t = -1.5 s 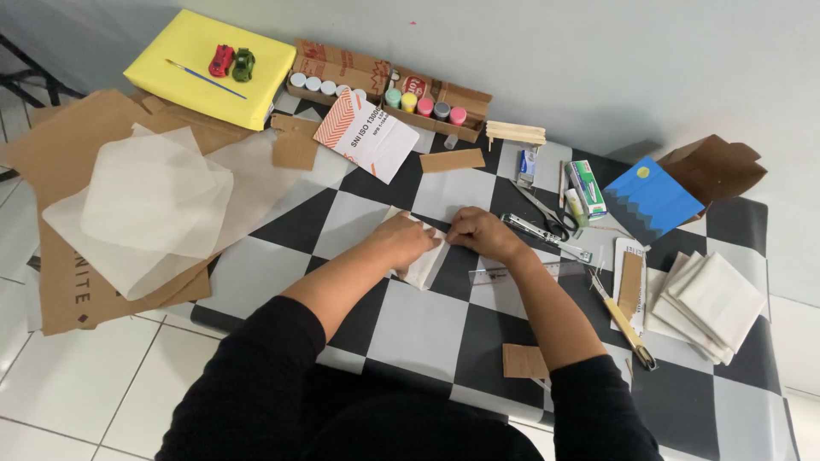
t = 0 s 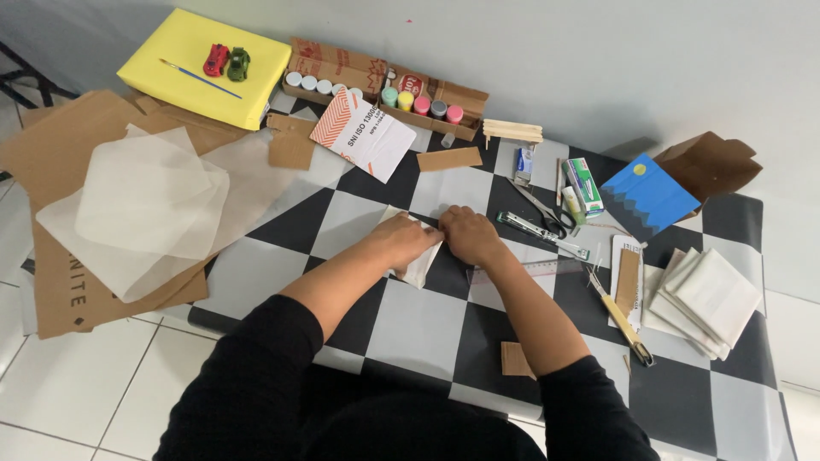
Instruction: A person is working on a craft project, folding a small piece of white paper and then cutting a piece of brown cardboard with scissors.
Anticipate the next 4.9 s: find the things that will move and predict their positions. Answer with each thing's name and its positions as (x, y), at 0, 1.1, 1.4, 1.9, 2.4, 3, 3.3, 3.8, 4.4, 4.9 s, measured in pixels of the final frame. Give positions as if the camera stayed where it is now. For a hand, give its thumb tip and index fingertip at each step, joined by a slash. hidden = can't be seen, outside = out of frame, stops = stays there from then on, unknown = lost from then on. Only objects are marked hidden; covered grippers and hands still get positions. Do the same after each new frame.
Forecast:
green and white stapler: (545, 237) (545, 237) (545, 237) (545, 237) (545, 237) (545, 237) (545, 237) (541, 237) (490, 223) (485, 220)
left hand: (395, 275)/(435, 240) (417, 275)/(422, 246) (419, 275)/(422, 247) (416, 276)/(425, 245) (425, 244)/(433, 228) (421, 270)/(444, 255) (421, 273)/(441, 253) stops
right hand: (446, 232)/(446, 228) (455, 259)/(453, 252) (444, 280)/(453, 276) (445, 282)/(444, 286) (434, 286)/(438, 287) (432, 295)/(440, 295) (429, 294)/(438, 295) (509, 234)/(519, 212) (453, 220)/(454, 213) (449, 224)/(450, 214)

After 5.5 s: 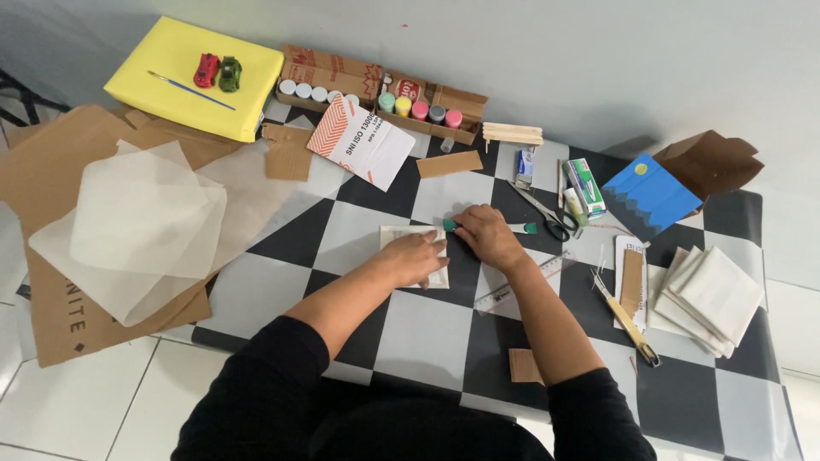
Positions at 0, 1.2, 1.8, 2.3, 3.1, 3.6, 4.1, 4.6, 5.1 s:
green and white stapler: (491, 227) (487, 225) (496, 272) (499, 273) (471, 271) (463, 270) (469, 288) (496, 303) (478, 299)
left hand: (424, 284)/(448, 260) (427, 286)/(448, 263) (430, 286)/(438, 268) (437, 284)/(436, 265) (434, 282)/(441, 266) (445, 286)/(441, 266) (444, 282)/(443, 263) (443, 275)/(443, 261) (446, 276)/(445, 261)
right hand: (455, 229)/(455, 220) (451, 236)/(452, 226) (460, 280)/(455, 268) (461, 270)/(458, 260) (447, 282)/(462, 280) (452, 281)/(457, 278) (462, 295)/(464, 287) (457, 301)/(454, 296) (458, 291)/(459, 275)

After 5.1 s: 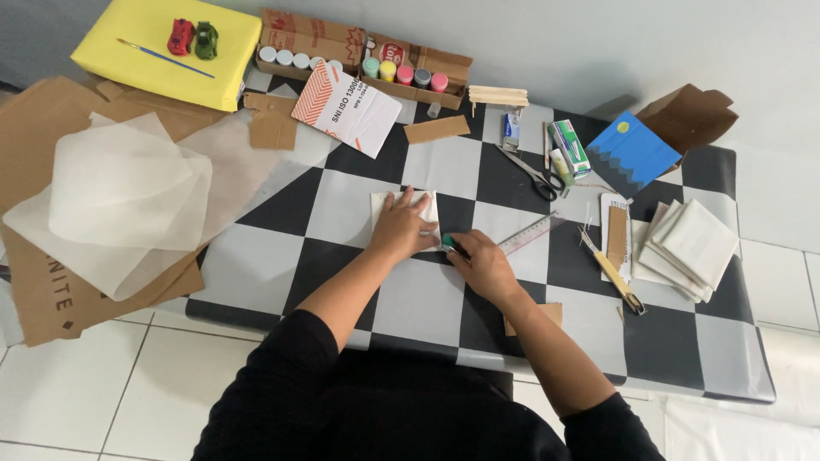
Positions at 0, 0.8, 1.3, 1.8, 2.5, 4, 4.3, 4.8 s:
white paper-wrapped square: (405, 222) (407, 221) (405, 222) (412, 230) (450, 179) (448, 158) stops
green and white stapler: (471, 260) (488, 275) (479, 246) (535, 243) stops
left hand: (439, 241)/(437, 227) (445, 242)/(439, 228) (446, 227)/(436, 224) (403, 214)/(374, 189) (398, 174)/(391, 170) (431, 178)/(432, 180) (454, 192)/(445, 179) (455, 194)/(443, 179)
right hand: (451, 255)/(451, 239) (446, 258)/(447, 244) (455, 244)/(460, 234) (443, 242)/(451, 205) (471, 209)/(465, 204) (463, 194)/(462, 191) (483, 189)/(476, 181) (462, 193)/(479, 174)

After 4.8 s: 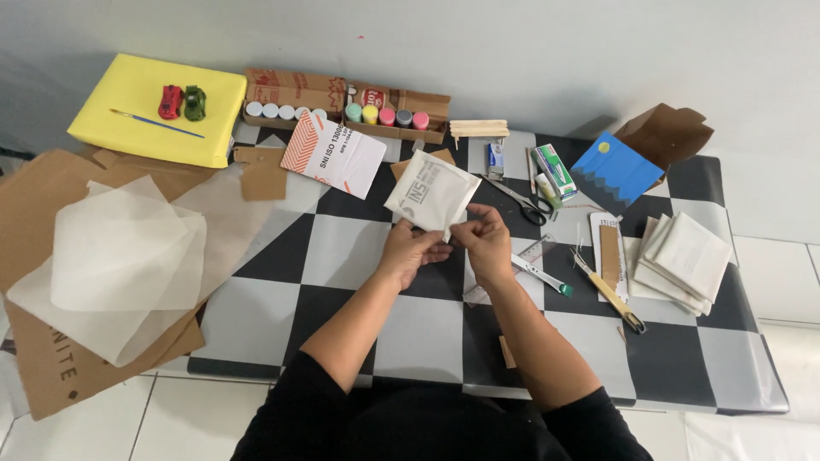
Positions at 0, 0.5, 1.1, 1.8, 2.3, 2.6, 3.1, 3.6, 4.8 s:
white paper-wrapped square: (432, 196) (436, 191) (434, 232) (436, 239) (428, 221) stops
left hand: (445, 232)/(433, 217) (415, 228)/(390, 192) (432, 234)/(435, 233) (431, 236)/(434, 237) (408, 240)/(413, 236) (413, 243)/(415, 240) (415, 264)/(416, 238) (418, 261)/(416, 223) (415, 258)/(416, 227)
right hand: (453, 228)/(468, 208) (446, 230)/(455, 211) (442, 240)/(441, 229) (439, 242)/(439, 240) (435, 252)/(432, 247) (426, 256)/(423, 250) (425, 254)/(425, 252) (427, 252)/(428, 254) (426, 260)/(427, 249)

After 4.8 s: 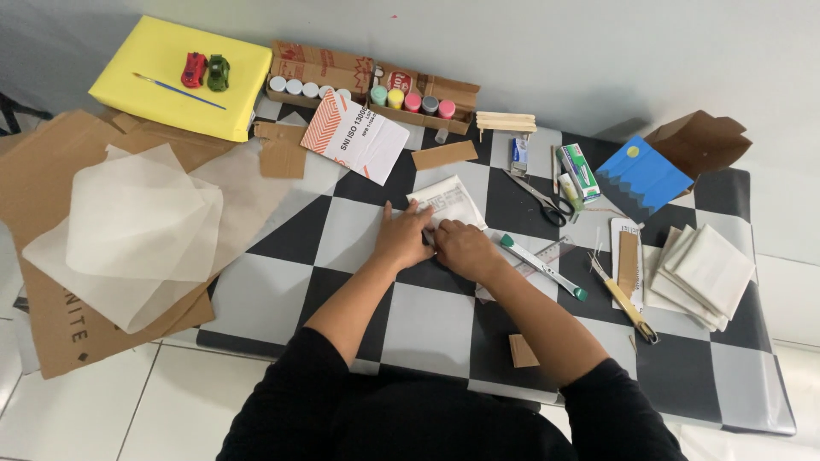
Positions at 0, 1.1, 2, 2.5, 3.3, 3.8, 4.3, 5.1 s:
green and white stapler: (543, 268) (543, 268) (543, 268) (543, 268) (543, 268) (543, 268) (565, 265) (516, 237)
left hand: (430, 248)/(432, 217) (430, 241)/(431, 231) (451, 237)/(444, 229) (459, 226)/(449, 219) (465, 230)/(468, 225) (465, 235)/(466, 234) stops
right hand: (439, 250)/(441, 240) (445, 250)/(445, 247) (466, 243)/(467, 241) (476, 228)/(477, 228) (484, 230)/(487, 229) (478, 247)/(472, 237) (529, 255)/(535, 245) (484, 233)/(482, 220)

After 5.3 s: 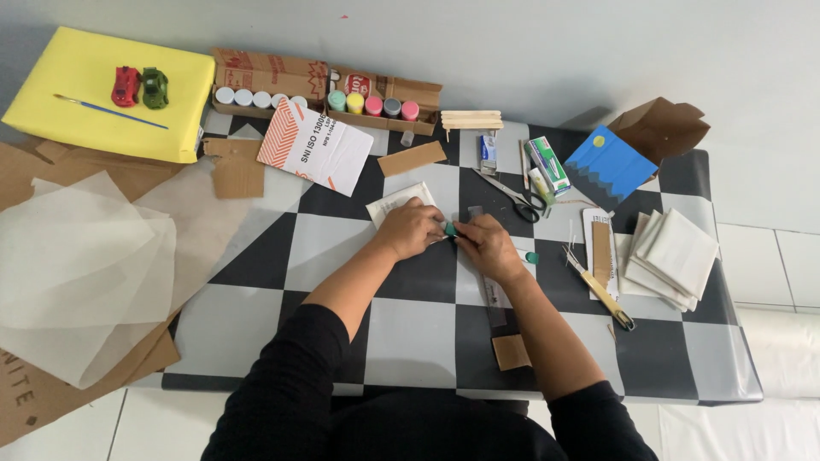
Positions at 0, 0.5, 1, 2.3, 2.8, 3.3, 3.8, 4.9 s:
white paper-wrapped square: (406, 215) (407, 215) (406, 214) (439, 206) (429, 187) (406, 252) (399, 247) (403, 260)
green and white stapler: (491, 242) (493, 239) (491, 237) (510, 227) stops
left hand: (442, 239)/(441, 237) (443, 236)/(441, 231) (441, 237)/(442, 226) (422, 204)/(420, 185) (410, 199)/(402, 176) (407, 208)/(403, 177) (435, 264)/(440, 251) (443, 272)/(432, 244)
right hand: (459, 237)/(457, 225) (456, 236)/(454, 224) (455, 237)/(455, 225) (461, 226)/(462, 220) (479, 224)/(476, 212) (447, 248)/(447, 255) (497, 223)/(499, 217) (462, 268)/(455, 249)

